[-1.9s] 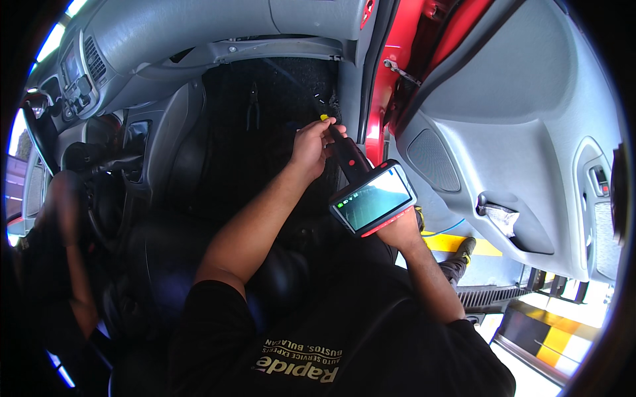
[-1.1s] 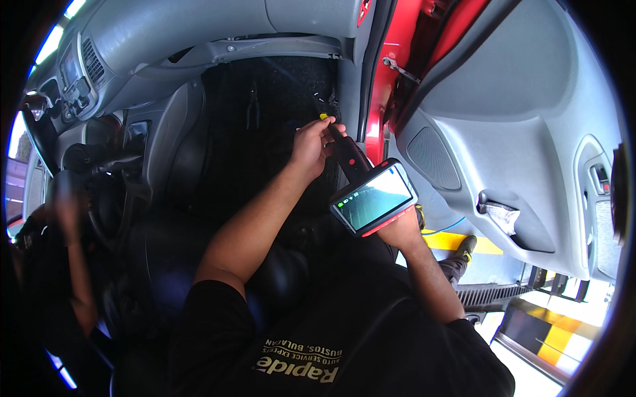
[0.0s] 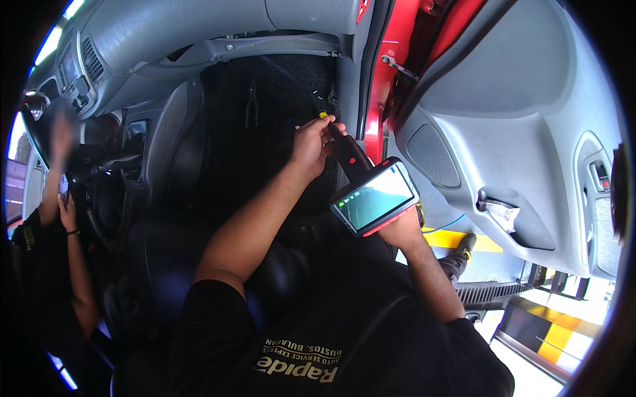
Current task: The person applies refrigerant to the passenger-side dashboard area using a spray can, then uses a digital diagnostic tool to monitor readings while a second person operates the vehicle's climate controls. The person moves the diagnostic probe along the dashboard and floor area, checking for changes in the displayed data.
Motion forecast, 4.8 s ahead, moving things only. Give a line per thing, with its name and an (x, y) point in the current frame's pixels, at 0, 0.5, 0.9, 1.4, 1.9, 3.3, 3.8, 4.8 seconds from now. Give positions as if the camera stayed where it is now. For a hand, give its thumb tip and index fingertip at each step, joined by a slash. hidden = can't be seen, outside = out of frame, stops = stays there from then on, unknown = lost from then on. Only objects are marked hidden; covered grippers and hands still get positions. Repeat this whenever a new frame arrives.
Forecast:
red and black inspection camera with screen and probe: (372, 193) (373, 194) (375, 194) (387, 180) (390, 174) (392, 169) stops
left hand: (325, 119)/(334, 118) (326, 119)/(335, 120) (330, 120)/(339, 122) (338, 117)/(344, 120) (340, 114)/(345, 118) stops
right hand: (367, 211)/(365, 195) (368, 212)/(365, 196) (369, 213)/(368, 198) (381, 205)/(377, 194) (382, 199)/(377, 186) unknown

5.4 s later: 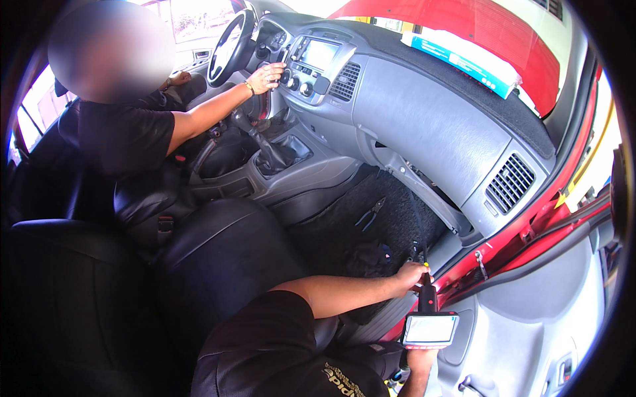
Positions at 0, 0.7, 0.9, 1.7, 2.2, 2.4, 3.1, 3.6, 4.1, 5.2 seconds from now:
red and black inspection camera with screen and probe: (429, 325) (430, 324) (427, 328) (426, 328) (428, 329) (428, 329) (415, 329) (408, 325) (412, 323) (415, 321)
left hand: (430, 268)/(430, 272) (429, 268)/(430, 272) (428, 269)/(430, 274) (427, 269)/(427, 273) (428, 269)/(429, 273) (429, 269)/(429, 273) (424, 269)/(425, 274) (419, 265)/(423, 269) (425, 241)/(415, 228) (481, 208)/(494, 144)
right hand: (412, 338)/(417, 327) (412, 340)/(413, 329) (410, 344)/(411, 336) (408, 339)/(413, 330) (409, 341)/(412, 333) (409, 341)/(413, 334) (402, 338)/(409, 329) (403, 331)/(413, 323) stops

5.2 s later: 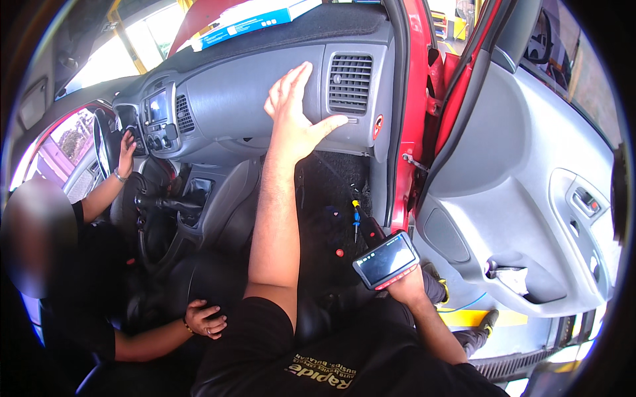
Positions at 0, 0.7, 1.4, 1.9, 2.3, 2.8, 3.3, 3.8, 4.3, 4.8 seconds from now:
red and black inspection camera with screen and probe: (384, 256) (389, 256) (388, 256) (386, 256) (384, 256) (385, 254) (395, 251) stops
left hand: (347, 125)/(312, 66) (358, 125)/(316, 69) (348, 129)/(320, 70) (341, 79)/(335, 73) (336, 70)/(331, 65) (293, 106)/(298, 114) (331, 192)/(330, 203) (296, 170)/(286, 173) (213, 113)/(183, 118) (217, 118)/(176, 128)
right hand: (381, 271)/(383, 262) (383, 273)/(384, 263) (384, 272)/(384, 263) (384, 273)/(382, 265) (382, 273)/(383, 264) (381, 271)/(381, 261) (389, 270)/(388, 259) stops

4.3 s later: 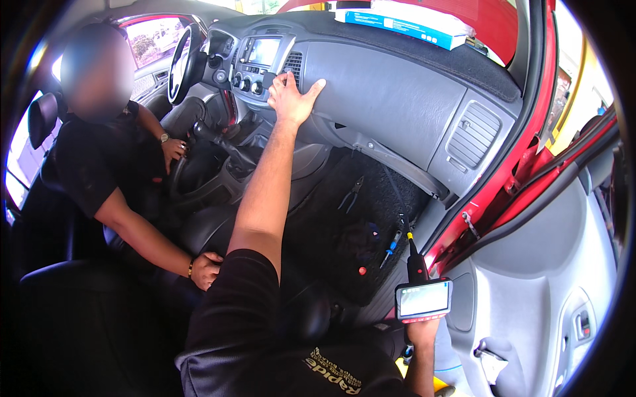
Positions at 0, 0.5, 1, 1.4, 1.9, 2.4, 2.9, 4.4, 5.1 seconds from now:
red and black inspection camera with screen and probe: (422, 295) (422, 295) (415, 297) (415, 298) (419, 299) (421, 304) (410, 303) (409, 308) (417, 309)
left hand: (323, 86)/(287, 74) (326, 93)/(279, 80) (404, 242)/(403, 252) (414, 260)/(419, 269) (416, 265)/(420, 273) (417, 268)/(421, 274) (408, 264)/(414, 268) (407, 271)/(414, 274) (414, 272)/(417, 277)
right hand: (408, 309)/(411, 300) (408, 309)/(411, 300) (404, 310)/(407, 302) (405, 310)/(407, 303) (404, 312)/(408, 302) (403, 317)/(404, 308) (398, 312)/(402, 302) (397, 316)/(401, 307) (401, 321)/(402, 314)

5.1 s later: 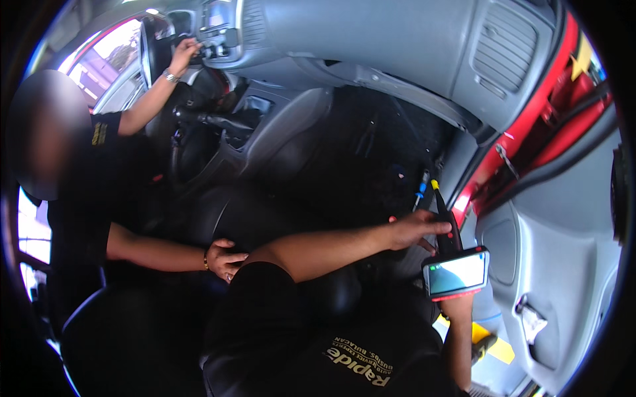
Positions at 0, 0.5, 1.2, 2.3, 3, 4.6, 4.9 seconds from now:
red and black inspection camera with screen and probe: (454, 268) (460, 265) (451, 268) (442, 268) (431, 259) (429, 263) (432, 256)
left hand: (448, 226)/(452, 229) (451, 225)/(454, 230) (446, 226)/(450, 228) (441, 219)/(450, 225) (414, 138)/(423, 145) (422, 175)/(427, 186) (425, 169)/(430, 181)
right hand: (437, 282)/(439, 273) (441, 280)/(443, 271) (435, 279)/(438, 268) (429, 277)/(438, 261) (428, 273)/(433, 258) (424, 272)/(430, 261) (426, 267)/(432, 255)

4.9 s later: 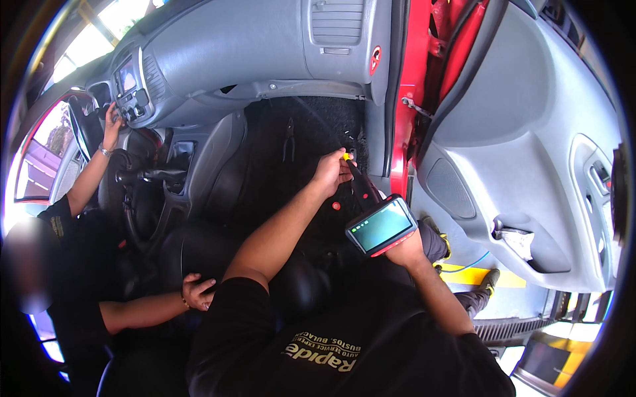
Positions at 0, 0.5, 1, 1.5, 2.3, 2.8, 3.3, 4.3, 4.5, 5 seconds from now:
red and black inspection camera with screen and probe: (380, 222) (380, 225) (371, 220) (353, 208) (342, 199) (334, 198) (319, 191) (351, 220) (355, 223) (368, 221)
left hand: (343, 149)/(352, 158) (344, 150)/(353, 160) (348, 149)/(353, 156) (331, 143)/(337, 151) (330, 143)/(334, 151) (321, 137)/(327, 145) (311, 131)/(321, 140) (330, 150)/(341, 159) (330, 159)/(344, 166) (338, 157)/(347, 165)
right hand: (375, 234)/(376, 221) (376, 237)/(376, 226) (374, 232)/(376, 221) (365, 229)/(369, 221) (357, 223)/(363, 208) (356, 225)/(360, 212) (355, 226)/(359, 217) (364, 235)/(369, 221) (366, 237)/(372, 217) (371, 232)/(373, 213)

